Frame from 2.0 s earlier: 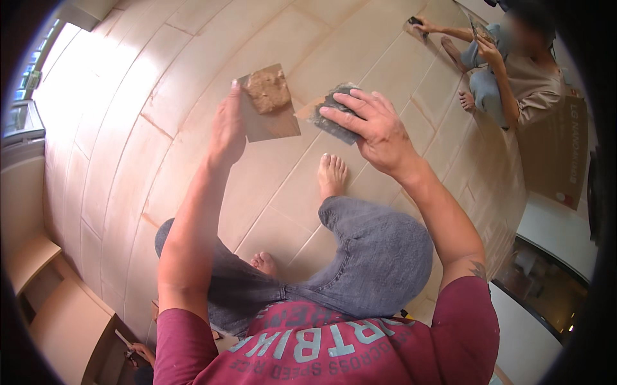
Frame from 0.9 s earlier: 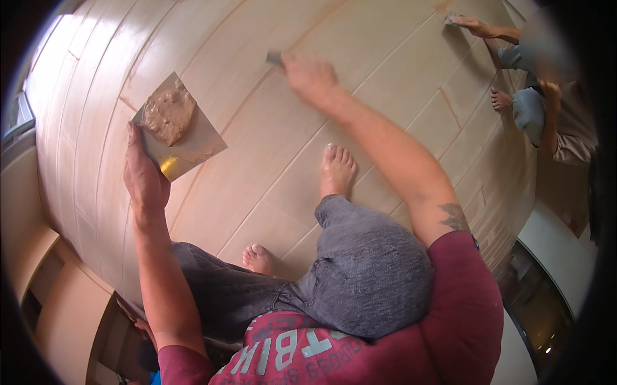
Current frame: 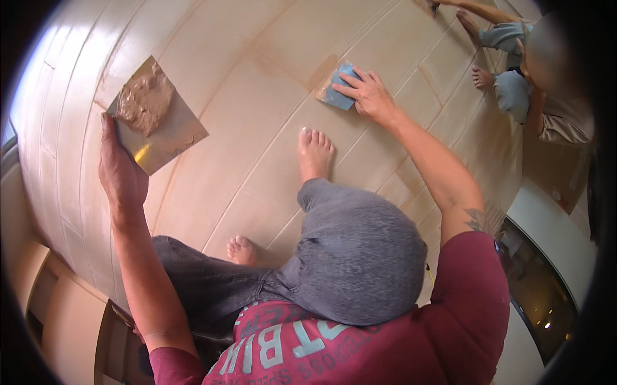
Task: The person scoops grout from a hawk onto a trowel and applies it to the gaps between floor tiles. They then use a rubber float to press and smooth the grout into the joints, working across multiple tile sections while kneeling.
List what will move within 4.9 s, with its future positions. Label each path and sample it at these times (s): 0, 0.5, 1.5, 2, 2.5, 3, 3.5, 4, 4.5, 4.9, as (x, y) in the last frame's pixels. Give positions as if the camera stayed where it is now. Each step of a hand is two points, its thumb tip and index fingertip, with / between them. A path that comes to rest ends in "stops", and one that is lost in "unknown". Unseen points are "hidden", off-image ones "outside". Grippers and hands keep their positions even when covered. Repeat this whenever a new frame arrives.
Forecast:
square metal plate with grout: (156, 116) (157, 114) (172, 105) (171, 111) (177, 105) (189, 98) (212, 125) stops
small blue-black grout scraper: (338, 87) (356, 51) (329, 97) (373, 33) (385, 5) (316, 66) (377, 12) (388, 7) outside (369, 22)
left hand: (105, 121)/(126, 104) (111, 114)/(133, 98) (123, 102)/(148, 89) (125, 108)/(149, 96) (125, 101)/(155, 88) (138, 95)/(168, 86) (182, 112)/(203, 110) (179, 120)/(198, 117) stops
right hand: (359, 91)/(335, 81) (382, 65)/(356, 49) (344, 96)/(327, 83) (390, 43)/(365, 26) (394, 18)/(388, 6) (330, 73)/(316, 65) (394, 23)/(372, 7) (409, 16)/outside (392, 1)/outside (387, 23)/(370, 13)

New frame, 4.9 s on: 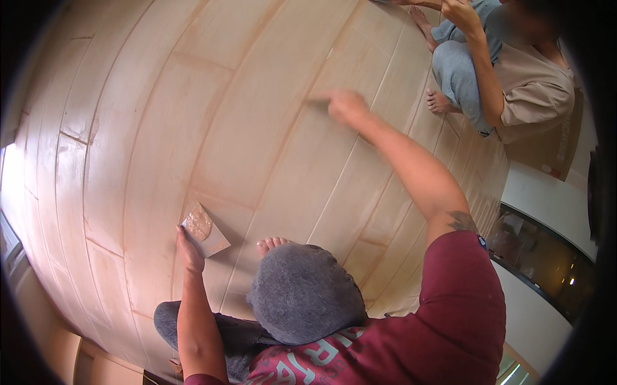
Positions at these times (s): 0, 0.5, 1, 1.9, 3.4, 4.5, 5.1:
square metal plate with grout: (204, 230) (205, 232) (204, 232) (188, 220) hidden (113, 337) outside
small blue-black grout scraper: (319, 102) (340, 71) (321, 61) (334, 204) outside hidden outside
left hand: (177, 227)/(191, 220) (178, 229)/(193, 221) (178, 228)/(192, 220) (155, 226)/(176, 209) outside (100, 345)/(108, 331) outside
right hand: (337, 100)/(319, 89) (355, 77)/(344, 63) (334, 68)/(322, 59) (338, 206)/(331, 209) unknown

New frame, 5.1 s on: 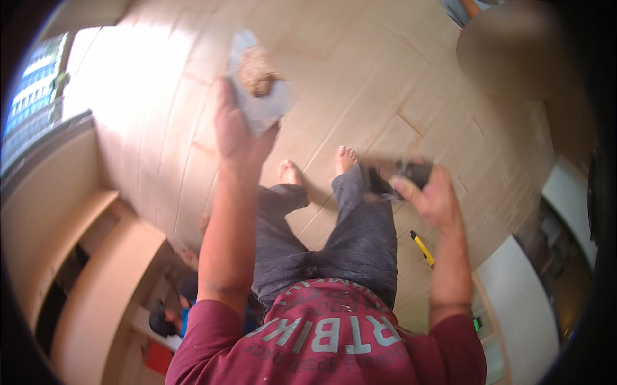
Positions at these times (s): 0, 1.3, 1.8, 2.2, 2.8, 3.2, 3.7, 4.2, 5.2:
square metal plate with grout: (258, 83) (209, 305) (248, 328) (249, 293) (245, 287) (262, 299) (228, 277) (227, 283) (395, 239)
small blue-black grout scraper: (395, 178) outside (401, 293) (245, 251) (237, 275) (259, 284) (231, 263) (239, 270) (420, 218)
bundle of blue and tan cloths: (215, 232) (215, 232) (215, 232) (215, 232) (215, 232) (228, 239) (240, 233) (364, 313) (485, 276)
left hand: (217, 78)/(242, 64) (194, 316)/(193, 302) (229, 335)/(234, 322) (232, 296)/(237, 280) (243, 300)/(245, 288) (252, 308)/(256, 302) (220, 285)/(219, 278) (214, 293)/(214, 278) (393, 261)/(387, 232)

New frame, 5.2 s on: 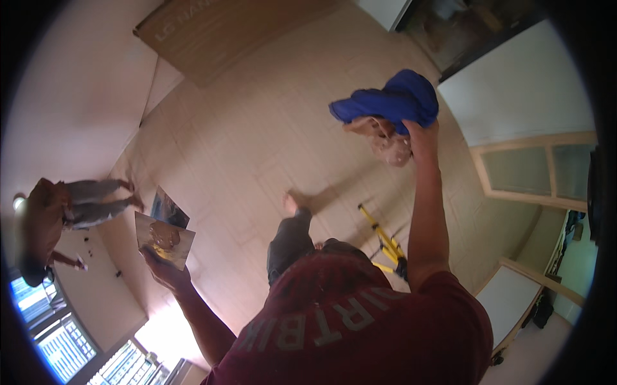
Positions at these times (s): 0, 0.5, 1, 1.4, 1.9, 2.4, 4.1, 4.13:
square metal plate with grout: (164, 240) (151, 154) (197, 200) (238, 221) (278, 234) (325, 329) outside outside
small blue-black grout scraper: (169, 209) (156, 124) (197, 166) (226, 189) (251, 206) (293, 320) outside outside
bundle of blue and tan cloths: (388, 114) (364, 14) outside (328, 4) (330, 4) (355, 32) hidden hidden
left hand: (142, 253)/(146, 241) (126, 166)/(133, 162) (176, 211)/(177, 208) (222, 237)/(218, 236) (273, 261)/(262, 259) (331, 358)/(316, 347) outside outside
right hand: (403, 116)/(409, 103) (383, 16)/(385, 7) outside (332, 7)/outside (337, 11)/outside (302, 122)/(289, 120) outside outside

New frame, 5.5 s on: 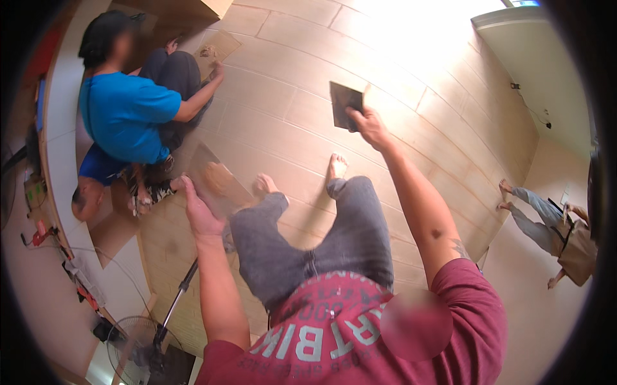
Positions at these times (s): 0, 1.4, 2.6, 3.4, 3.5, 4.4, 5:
square metal plate with grout: (218, 181) (336, 120) (310, 127) (314, 129) (311, 127) (323, 139) (306, 143)
small blue-black grout scraper: (347, 106) (310, 101) (298, 104) (310, 102) (300, 98) (295, 118) (288, 88)
left hand: (184, 178)/(200, 161) (335, 95)/(347, 112) (304, 100)/(320, 117) (312, 103)/(320, 122) (308, 103)/(318, 121) (320, 113)/(331, 134) (298, 119)/(318, 132)
right hand: (349, 110)/(345, 111) (318, 107)/(317, 99) (302, 114)/(301, 105) (309, 108)/(312, 105) (300, 105)/(303, 102) (304, 124)/(302, 114) (284, 97)/(287, 96)

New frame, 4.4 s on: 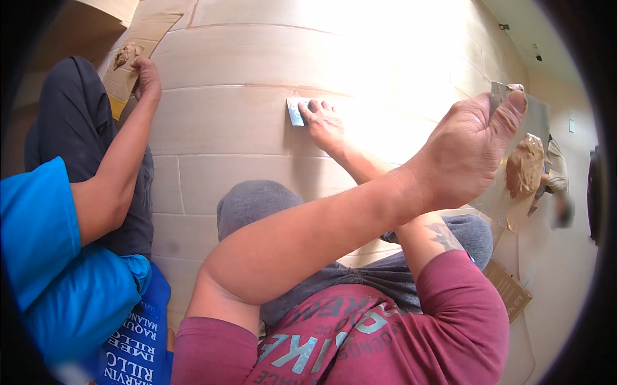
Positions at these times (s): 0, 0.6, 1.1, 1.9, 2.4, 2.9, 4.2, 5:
square metal plate with grout: (519, 159) (528, 194) (533, 213) (515, 204) (515, 211) (516, 191) (560, 159) (565, 136)
small blue-black grout scraper: (298, 111) (270, 66) (363, 90) (369, 106) (350, 79) (231, 64) (271, 56) (218, 62)
left hand: (518, 85)/(507, 137) (546, 122)/(530, 149) (554, 160)/(540, 185) (531, 160)/(518, 186) (535, 165)/(518, 187) (545, 112)/(532, 168) (571, 94)/(551, 141) unknown
right hand: (318, 116)/(307, 101) (270, 83)/(273, 81) (366, 102)/(358, 83) (382, 114)/(372, 99) (350, 89)/(352, 88) (234, 79)/(238, 77) (275, 67)/(277, 68) (223, 71)/(221, 69)

